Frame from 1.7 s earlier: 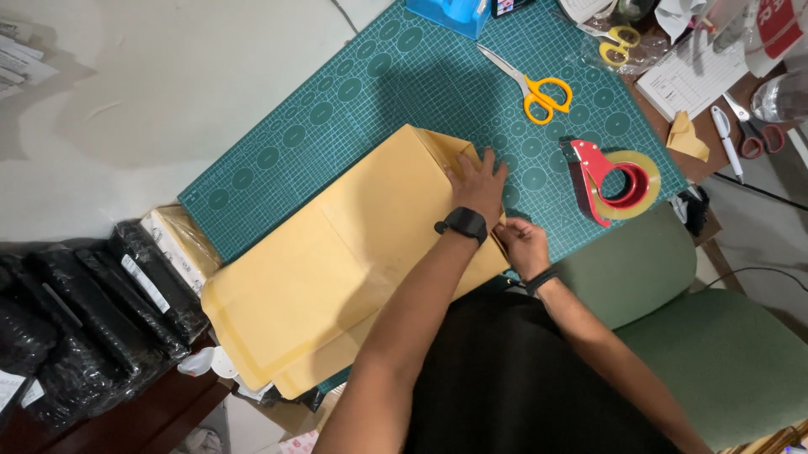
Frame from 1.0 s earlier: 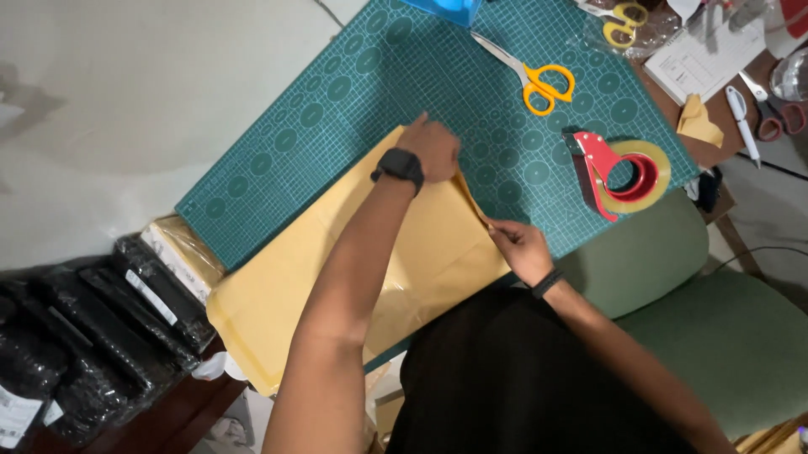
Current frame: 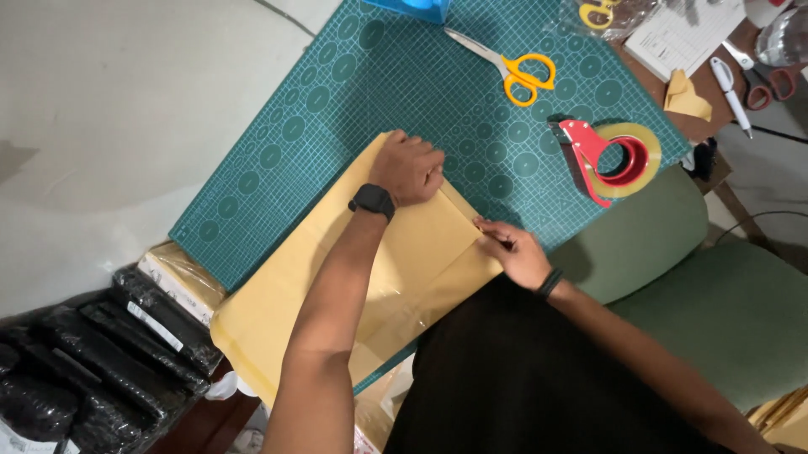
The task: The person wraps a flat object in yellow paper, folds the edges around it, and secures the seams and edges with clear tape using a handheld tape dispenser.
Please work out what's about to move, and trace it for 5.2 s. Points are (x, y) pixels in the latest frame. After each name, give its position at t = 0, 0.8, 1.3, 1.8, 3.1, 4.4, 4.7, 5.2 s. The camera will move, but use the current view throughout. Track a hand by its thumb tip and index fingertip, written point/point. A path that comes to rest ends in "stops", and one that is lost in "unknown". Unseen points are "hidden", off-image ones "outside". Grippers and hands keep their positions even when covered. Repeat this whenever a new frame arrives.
red handheld tape dispenser with clear tape roll: (612, 159) (612, 159) (607, 151) (506, 103) (440, 89) (453, 138) (531, 164) (488, 112)
flat package wrapped in yellow paper: (356, 271) (352, 277) (349, 268) (334, 269) (324, 266) (349, 248) (353, 251) (342, 268)
left hand: (437, 167)/(431, 170) (456, 201)/(445, 202) (454, 201)/(446, 201) (448, 203)/(442, 200) (444, 194)/(440, 198) (437, 197)/(438, 197) (440, 199)/(442, 201) (450, 203)/(447, 203)
right hand: (476, 234)/(474, 220) (485, 234)/(479, 229) (579, 174)/(592, 150) (528, 97)/(505, 59) (414, 84)/(404, 100) (451, 119)/(429, 116) (528, 153)/(499, 142) (493, 91)/(458, 83)

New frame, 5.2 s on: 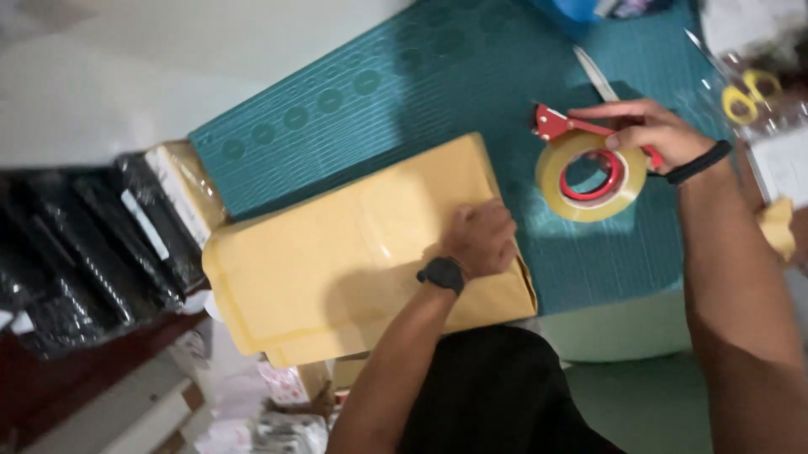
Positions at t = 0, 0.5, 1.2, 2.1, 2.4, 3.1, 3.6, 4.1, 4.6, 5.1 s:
red handheld tape dispenser with clear tape roll: (588, 161) (544, 108) (540, 108) (578, 237) (564, 243) (561, 245) (565, 252) (585, 330) (566, 338) (556, 343)
flat package wrapped in yellow paper: (372, 255) (347, 256) (348, 256) (374, 249) (378, 248) (384, 250) (388, 250) (394, 248) stops
left hand: (509, 236)/(505, 235) (517, 236)/(506, 236) (515, 235)/(511, 228) (508, 228)/(502, 236) (504, 230)/(497, 229) (505, 229)/(509, 209) (513, 216)/(510, 204) (510, 217)/(510, 211) (545, 307)/(552, 278) (540, 308)/(527, 284)
right hand: (608, 146)/(571, 117) (524, 101)/(496, 108) (516, 95)/(494, 106) (586, 231)/(557, 202) (571, 239)/(546, 207) (565, 236)/(537, 207) (572, 245)/(543, 213) (592, 326)/(566, 292) (576, 334)/(559, 298) (568, 345)/(559, 304)

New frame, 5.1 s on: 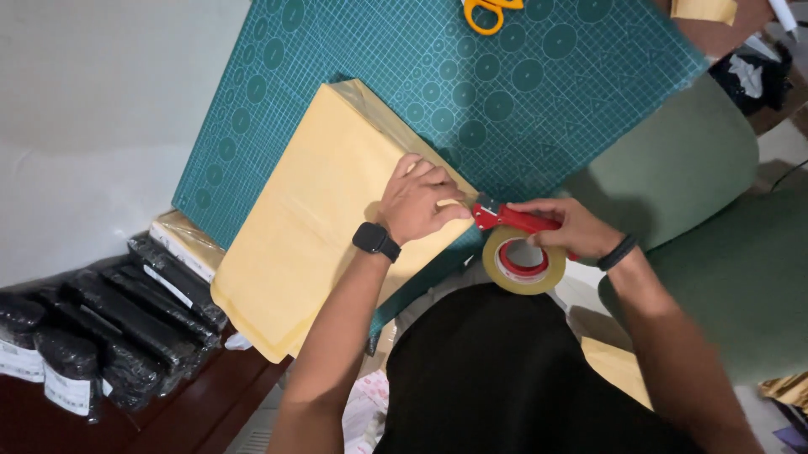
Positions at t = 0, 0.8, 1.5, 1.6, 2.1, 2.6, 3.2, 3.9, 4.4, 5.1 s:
red handheld tape dispenser with clear tape roll: (520, 245) (462, 296) (485, 312) (474, 324) (541, 303) (508, 239) (413, 93) (406, 28) (408, 54) (408, 78)
left hand: (473, 215)/(459, 198) (485, 233)/(477, 231) (462, 235)/(463, 225) (460, 251)/(465, 233) (484, 268)/(493, 245) (448, 226)/(460, 215) (361, 60)/(374, 82) (316, 100)/(304, 120) (311, 84)/(311, 51) (291, 57)/(319, 61)
right hand: (531, 241)/(510, 206) (470, 300)/(483, 271) (481, 290)/(460, 278) (471, 308)/(450, 292) (536, 340)/(548, 279) (523, 272)/(513, 225) (435, 122)/(422, 77) (391, 13)/(377, 28) (395, 43)/(381, 46) (400, 67)/(384, 67)

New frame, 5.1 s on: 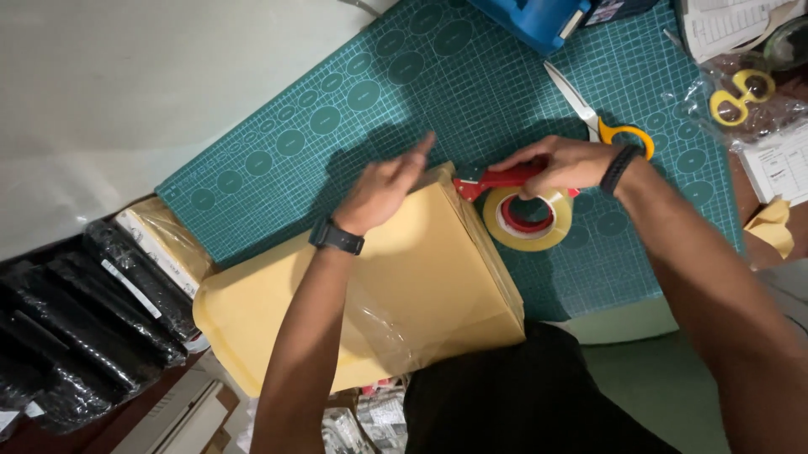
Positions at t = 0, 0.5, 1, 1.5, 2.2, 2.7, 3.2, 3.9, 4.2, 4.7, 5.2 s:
red handheld tape dispenser with clear tape roll: (521, 204) (544, 255) (567, 325) (527, 345) (503, 379) (486, 395) (583, 425) (594, 419) (585, 391) (577, 371) (559, 303)
flat package wrapped in yellow paper: (362, 285) (366, 291) (366, 278) (367, 273) (380, 285) (374, 298) (374, 298) (363, 298) stops
left hand: (422, 157)/(436, 153) (440, 166)/(438, 184) (536, 270)/(505, 260) (518, 267)/(498, 251) (527, 316)/(507, 301) (510, 331)/(506, 309) (469, 368)/(464, 351) (578, 423)/(581, 381) (563, 389)/(566, 354) (545, 341)/(543, 313) (518, 264)/(514, 255)
right hand: (523, 198)/(492, 173) (549, 257)/(518, 227) (574, 326)/(547, 293) (537, 343)/(537, 310) (509, 384)/(512, 348) (488, 380)/(473, 358) (583, 439)/(591, 398) (586, 431)/(602, 434) (585, 409)/(594, 410) (568, 401)/(578, 382) (555, 334)/(560, 307)

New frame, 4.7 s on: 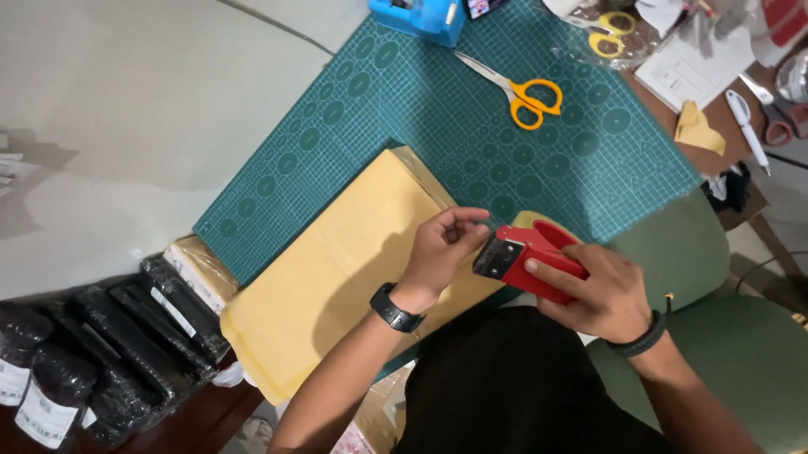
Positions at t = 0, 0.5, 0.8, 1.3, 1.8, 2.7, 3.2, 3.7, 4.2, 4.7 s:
red handheld tape dispenser with clear tape roll: (532, 259) (503, 204) (469, 127) (456, 140) (477, 167) (524, 238) (555, 335) (530, 351) (615, 271) (536, 299)
left hand: (490, 230)/(486, 211) (457, 176)/(456, 174) (418, 103)/(423, 109) (370, 149)/(375, 151) (378, 169)/(376, 166) (473, 211)/(457, 210) (485, 227)/(463, 227) (512, 279)/(502, 268) (470, 330)/(488, 324) (488, 296)/(488, 263)
right hand: (535, 294)/(531, 264) (510, 237)/(501, 203) (480, 165)/(467, 121) (458, 129)/(431, 118) (481, 159)/(454, 148) (529, 227)/(500, 211) (566, 329)/(535, 303) (525, 336)/(499, 326) (611, 289)/(619, 242) (552, 329)/(531, 301)

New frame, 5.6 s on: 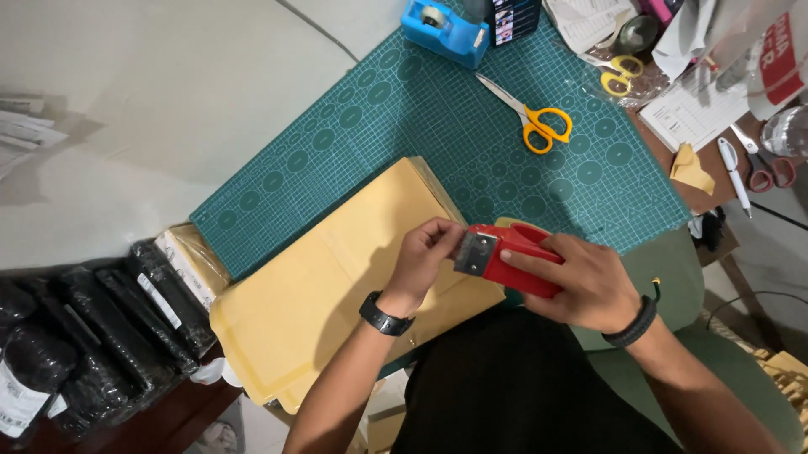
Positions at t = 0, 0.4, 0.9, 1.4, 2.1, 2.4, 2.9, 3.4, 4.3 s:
red handheld tape dispenser with clear tape roll: (510, 259) (506, 230) (505, 276) (481, 282) (477, 283) (477, 282) (481, 280) (515, 314) (521, 320)
left hand: (462, 226)/(467, 232) (441, 170)/(446, 175) (400, 132)/(397, 148) (400, 139)/(404, 153) (406, 141)/(407, 140) (386, 143)/(392, 136) (403, 162)/(405, 162) (400, 166)/(403, 160) (422, 194)/(415, 170)
right hand: (523, 290)/(506, 255) (517, 269)/(510, 224) (499, 312)/(512, 262) (476, 313)/(485, 271) (466, 314)/(483, 270) (466, 317)/(483, 271) (468, 312)/(484, 272) (513, 348)/(523, 302) (513, 355)/(525, 310)

